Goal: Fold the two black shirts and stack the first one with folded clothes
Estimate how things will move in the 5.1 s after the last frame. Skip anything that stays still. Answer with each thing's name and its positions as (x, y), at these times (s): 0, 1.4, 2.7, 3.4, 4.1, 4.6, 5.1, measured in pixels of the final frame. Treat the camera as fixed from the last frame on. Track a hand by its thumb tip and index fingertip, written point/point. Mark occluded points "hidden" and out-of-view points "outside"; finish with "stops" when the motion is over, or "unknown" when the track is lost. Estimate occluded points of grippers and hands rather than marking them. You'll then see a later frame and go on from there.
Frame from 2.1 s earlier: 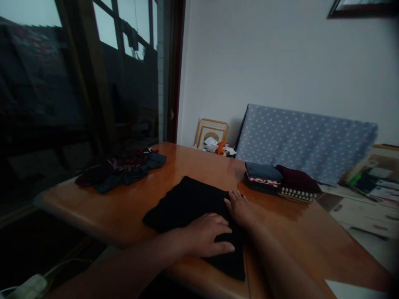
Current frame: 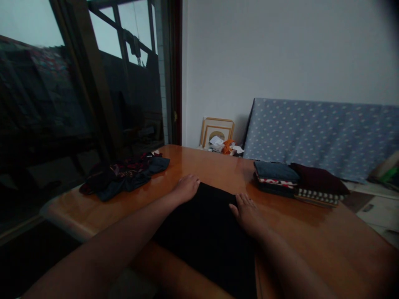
left hand: (199, 183)/(199, 181) (177, 186)/(180, 179) (177, 222)/(179, 202) unknown

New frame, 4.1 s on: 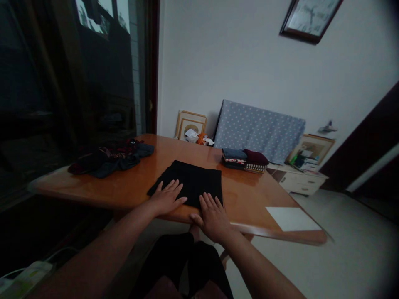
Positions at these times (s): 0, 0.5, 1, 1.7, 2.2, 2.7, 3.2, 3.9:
right hand: (192, 213)/(200, 196) (204, 222)/(211, 204) (212, 226)/(215, 208) (228, 237)/(229, 218) (228, 237)/(227, 220) (229, 237)/(226, 221) (229, 232)/(226, 218) (220, 209)/(214, 202)

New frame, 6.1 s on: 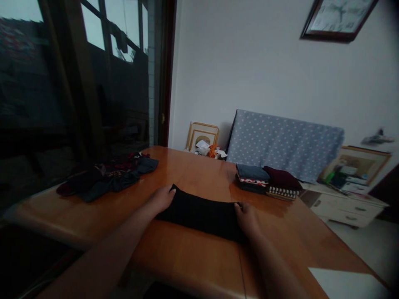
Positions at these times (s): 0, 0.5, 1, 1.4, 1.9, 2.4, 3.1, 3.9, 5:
black shirt: (201, 214) (202, 217) (207, 215) (208, 215) (202, 212) (202, 212) (202, 212) (202, 213) (201, 245)
left hand: (176, 191)/(174, 195) (164, 182)/(164, 189) (189, 209)/(189, 199) (191, 210)/(189, 199) stops
right hand: (237, 205)/(236, 207) (237, 205)/(236, 208) (237, 205)/(239, 203) (240, 203)/(241, 204) (186, 206)/(193, 198) (212, 212)/(219, 200) (219, 214)/(226, 199) (240, 239)/(234, 228) (254, 227)/(254, 229)

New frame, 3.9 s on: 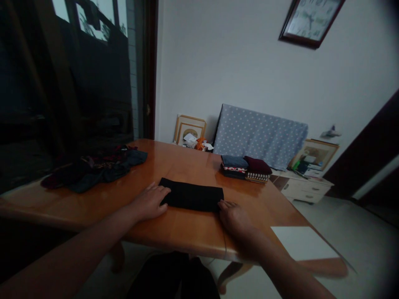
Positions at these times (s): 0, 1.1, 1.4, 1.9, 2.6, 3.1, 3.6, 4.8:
black shirt: (192, 195) (192, 216) (192, 216) (194, 217) (190, 212) (190, 211) (194, 219) (193, 218)
left hand: (166, 205)/(171, 193) (162, 188)/(162, 185) (164, 191)/(161, 190) (179, 208)/(180, 197) (199, 232)/(202, 219) (200, 230)/(199, 230) (199, 223)/(196, 206) (196, 212)/(195, 198)
right hand: (223, 212)/(218, 205) (233, 200)/(233, 202) (231, 202)/(231, 202) (220, 210)/(216, 203) (244, 234)/(239, 224) (236, 236)/(231, 231) (211, 200)/(207, 198) (202, 211)/(211, 200)

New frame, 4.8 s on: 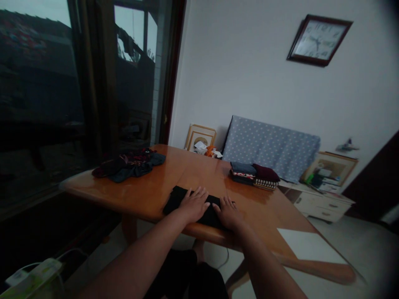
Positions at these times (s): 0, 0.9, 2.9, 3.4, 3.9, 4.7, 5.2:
black shirt: (207, 210) (207, 210) (202, 205) (198, 205) (193, 206) (185, 206) (176, 206)
left hand: (209, 204)/(208, 194) (211, 209)/(208, 197) (214, 218)/(210, 197) (214, 218)/(211, 198) (200, 214)/(201, 200) (177, 210)/(182, 196) (167, 190)/(171, 186)
right hand: (214, 206)/(221, 198) (213, 208)/(220, 199) (223, 196)/(222, 196) (217, 194)/(216, 194) unknown

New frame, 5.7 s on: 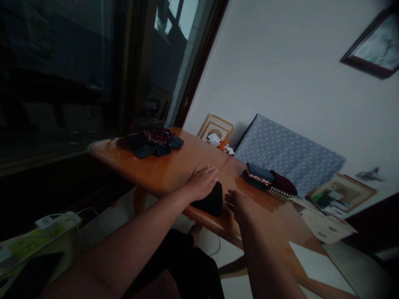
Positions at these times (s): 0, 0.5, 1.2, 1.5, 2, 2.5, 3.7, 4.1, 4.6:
black shirt: (212, 201) (210, 196) (225, 202) (250, 236) outside outside outside outside outside
left hand: (215, 179)/(217, 173) (208, 191)/(205, 178) (210, 197)/(198, 170) (226, 224)/(220, 187) (254, 244)/(250, 216) (254, 251)/(249, 220) (265, 271)/(263, 239) (263, 273)/(255, 251) (275, 282)/(261, 259)
right hand: (231, 191)/(231, 191) (222, 185)/(220, 192) (231, 202)/(232, 192) (257, 238)/(253, 215) (299, 297)/(295, 242) outside outside outside outside

